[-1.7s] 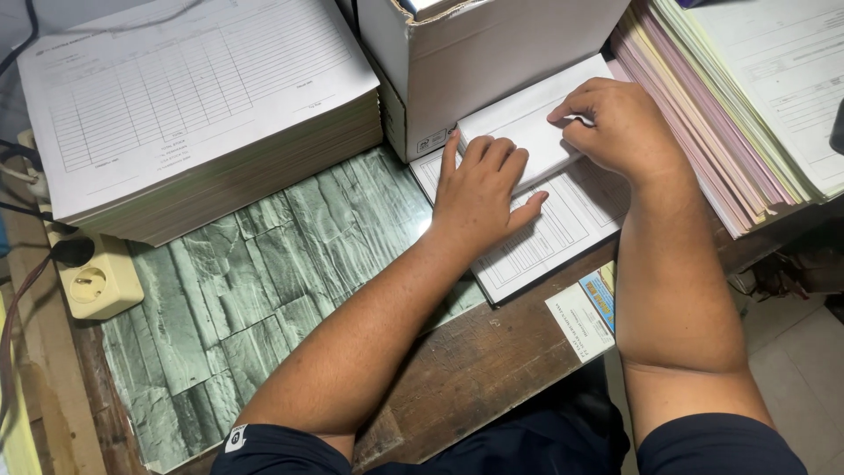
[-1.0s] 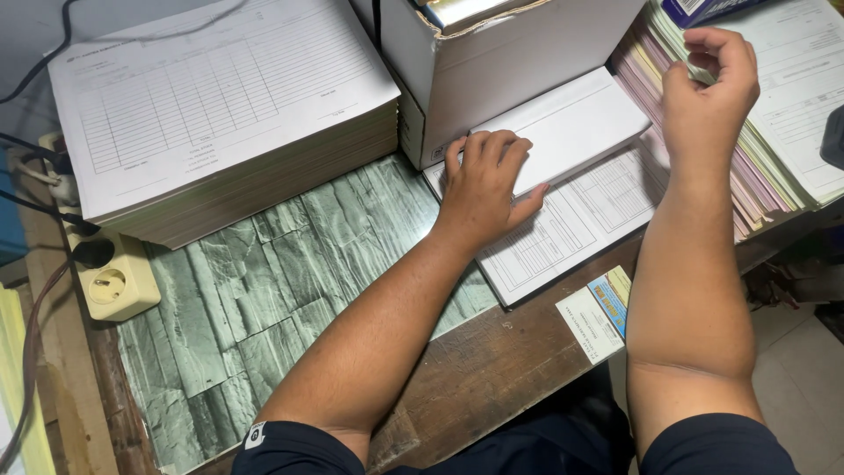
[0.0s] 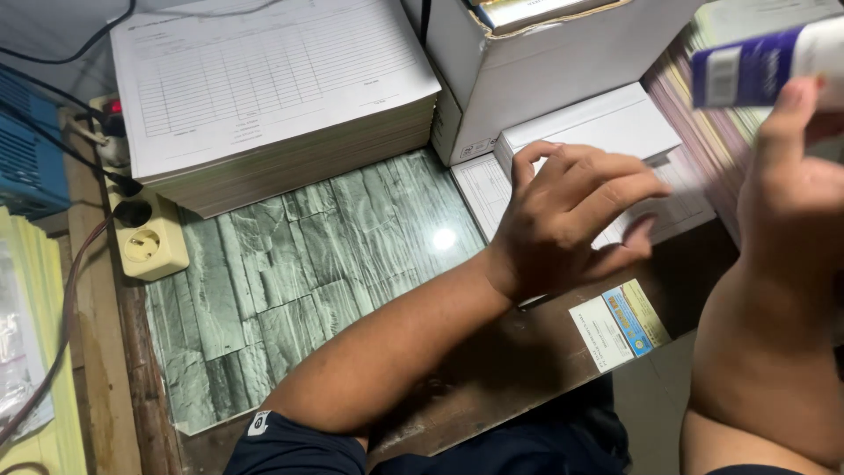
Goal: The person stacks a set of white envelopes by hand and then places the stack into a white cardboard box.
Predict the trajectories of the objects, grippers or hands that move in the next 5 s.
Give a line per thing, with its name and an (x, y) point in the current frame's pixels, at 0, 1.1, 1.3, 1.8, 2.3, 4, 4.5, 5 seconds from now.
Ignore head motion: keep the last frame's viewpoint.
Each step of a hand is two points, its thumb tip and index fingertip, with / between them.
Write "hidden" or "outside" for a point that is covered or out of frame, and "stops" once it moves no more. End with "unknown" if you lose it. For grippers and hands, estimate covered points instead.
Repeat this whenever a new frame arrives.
white and blue cardboard envelope box: hidden (346, 234) (342, 234) (339, 237) (336, 241) (337, 213) stops
left hand: (642, 208)/(648, 183) (268, 262)/(232, 223) (256, 260)/(225, 235) (308, 285)/(262, 234) (295, 280)/(219, 230) (280, 260)/(296, 261) stops

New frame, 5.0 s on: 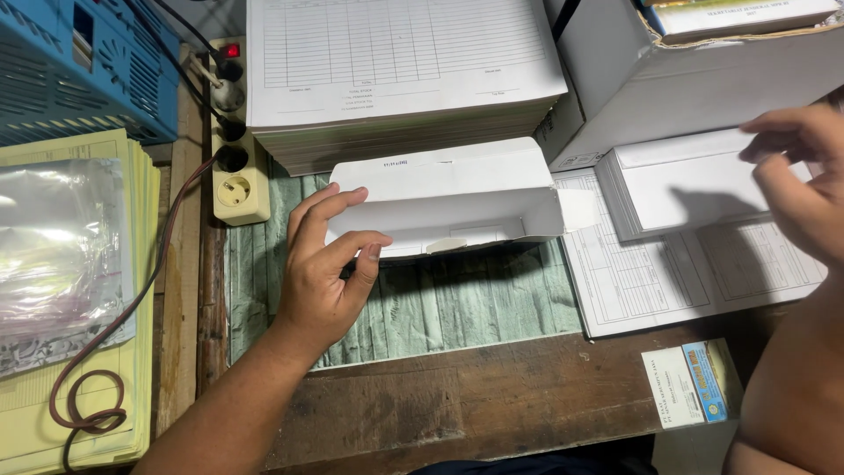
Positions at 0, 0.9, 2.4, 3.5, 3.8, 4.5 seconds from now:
white and blue cardboard envelope box: (443, 203) (449, 208) (451, 207) (423, 214) stops
bundle of white envelopes: (712, 178) (712, 178) (721, 160) (525, 314) (452, 318) (451, 363)
left hand: (373, 246)/(387, 242) (376, 250)/(390, 245) (376, 247)/(390, 243) (384, 356)/(404, 317) (387, 311)/(407, 284) (392, 373)/(423, 345)
right hand: (779, 150)/(756, 124) (701, 226)/(687, 184) (738, 191)/(728, 171) (519, 303)/(516, 318) (427, 348)/(427, 352) (498, 356)/(467, 330)

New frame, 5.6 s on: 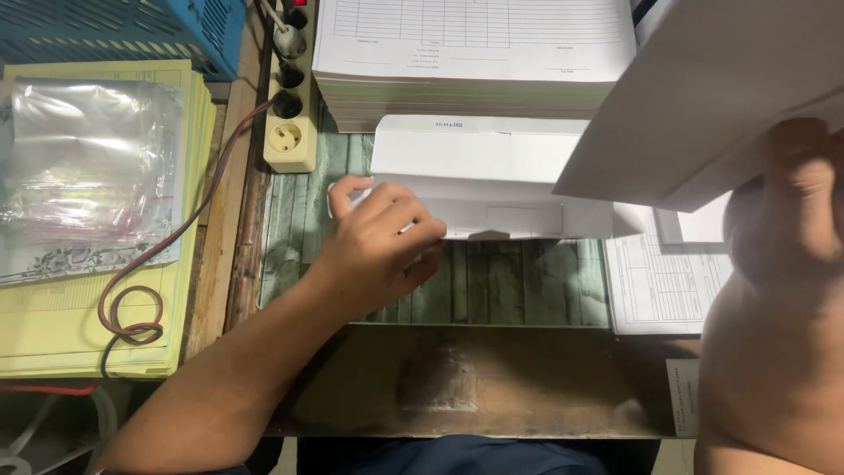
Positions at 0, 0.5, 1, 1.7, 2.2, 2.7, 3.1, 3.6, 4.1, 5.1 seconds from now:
white and blue cardboard envelope box: (483, 185) (494, 183) (519, 155) (520, 201) (522, 190) (524, 194) (530, 194) (496, 192) (484, 217) (485, 202)
bundle of white envelopes: (719, 106) (495, 217) (501, 185) (501, 182) (501, 201) (501, 211) (499, 217) (488, 233) (478, 250) (485, 249)
left hand: (429, 243)/(433, 244) (441, 247)/(440, 235) (441, 248)/(380, 167) (426, 246)/(405, 222) (425, 239)/(396, 176) (433, 239)/(410, 179) (437, 245)/(434, 218) (396, 233)/(416, 230) (415, 258)/(426, 256) (418, 237)/(436, 251)
right hand: (806, 127)/(801, 140) (606, 209)/(571, 190) (580, 198)/(561, 179) (591, 203)/(576, 166) (569, 211)/(552, 186) (547, 249)/(527, 207) (553, 261)/(531, 224) (561, 238)/(544, 240) (538, 264)/(533, 257) (621, 246)/(603, 213)

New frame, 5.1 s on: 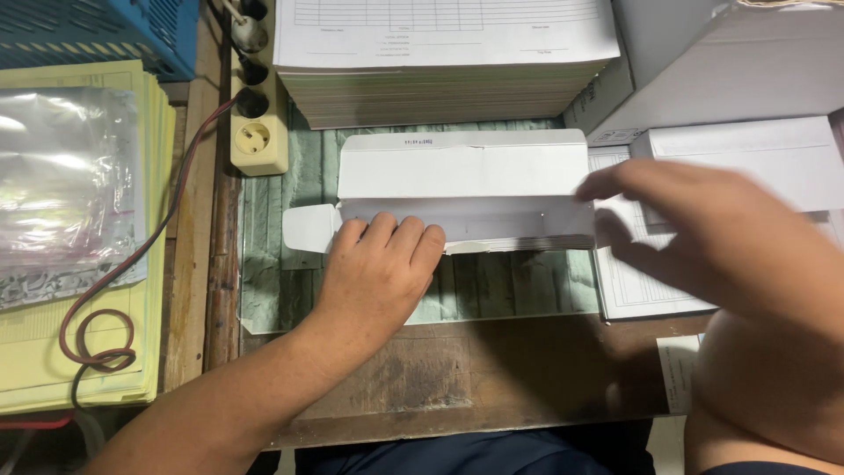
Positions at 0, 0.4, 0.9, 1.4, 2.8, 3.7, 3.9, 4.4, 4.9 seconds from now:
white and blue cardboard envelope box: (464, 195) (463, 190) (463, 191) (462, 190) (463, 190) (462, 192) (461, 192) (448, 215) (460, 189)
bundle of white envelopes: (749, 154) (749, 154) (744, 172) (749, 175) (761, 203) (751, 156) (746, 129) (370, 236) (394, 227)
left hand: (397, 236)/(418, 250) (403, 250)/(420, 240) (407, 251)/(421, 241) (411, 252)/(422, 237) (416, 254)/(426, 235) (413, 253)/(429, 233) (404, 255)/(422, 240) (426, 241)/(435, 232) (427, 247)/(431, 259)
right hand: (606, 231)/(586, 199) (753, 153)/(727, 125) (738, 179)/(699, 134) (733, 189)/(698, 142) (778, 203)/(776, 181) unknown

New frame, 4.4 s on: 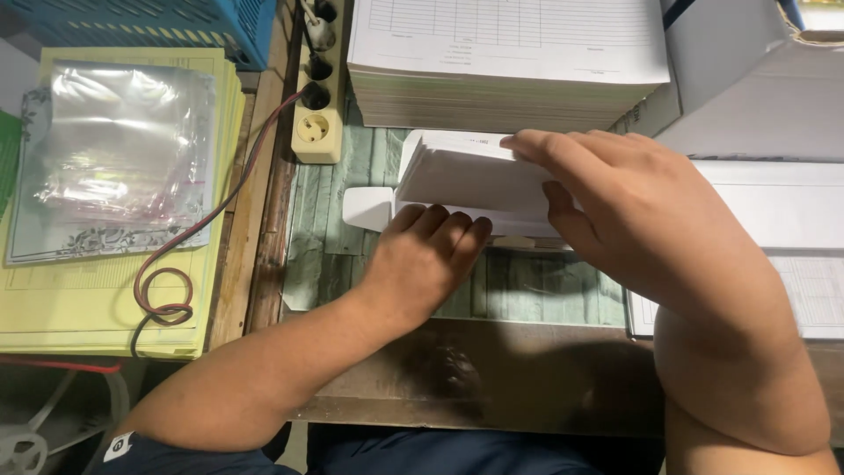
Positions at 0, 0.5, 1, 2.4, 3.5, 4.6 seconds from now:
white and blue cardboard envelope box: (494, 211) (515, 184) (517, 191) (522, 190) (529, 202) (513, 232)
bundle of white envelopes: (501, 181) (490, 204) (492, 217) (521, 203) (523, 233) (514, 256)
left hand: (470, 234)/(482, 225) (479, 235)/(481, 246) (376, 197)/(380, 161) (382, 193)/(400, 217) (431, 223)/(415, 188) (432, 264)/(453, 269)
right hand: (571, 191)/(526, 145) (536, 220)/(521, 203) (513, 231)/(517, 211) (604, 236)/(639, 187) (613, 244)/(630, 211) (685, 328)/(751, 299)

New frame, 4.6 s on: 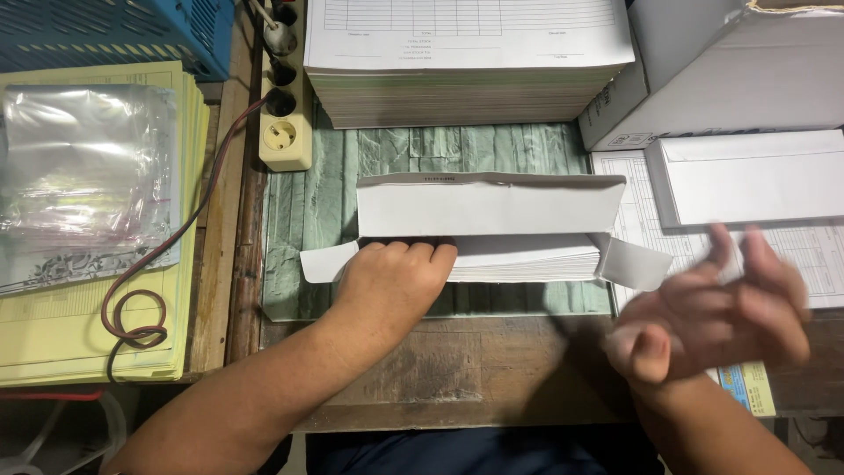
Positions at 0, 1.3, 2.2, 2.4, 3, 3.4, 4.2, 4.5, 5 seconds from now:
white and blue cardboard envelope box: (485, 230) (483, 223) (475, 213) stops
bundle of white envelopes: (758, 178) (758, 178) (758, 178) (758, 178) (762, 182) (765, 190) (768, 200) (771, 204) (772, 214)
left hand: (407, 267)/(427, 271) (405, 264)/(413, 269) (430, 268)/(436, 266) (449, 287)/(439, 260) (452, 294)/(438, 261) stops
right hand: (650, 319)/(712, 286) (550, 269)/(533, 256) (572, 273)/(541, 239) (718, 188)/(702, 154) (724, 175)/(712, 146) (720, 179)/(708, 149) (718, 189)/(724, 161) (723, 191)/(719, 156) (729, 210)/(734, 157)

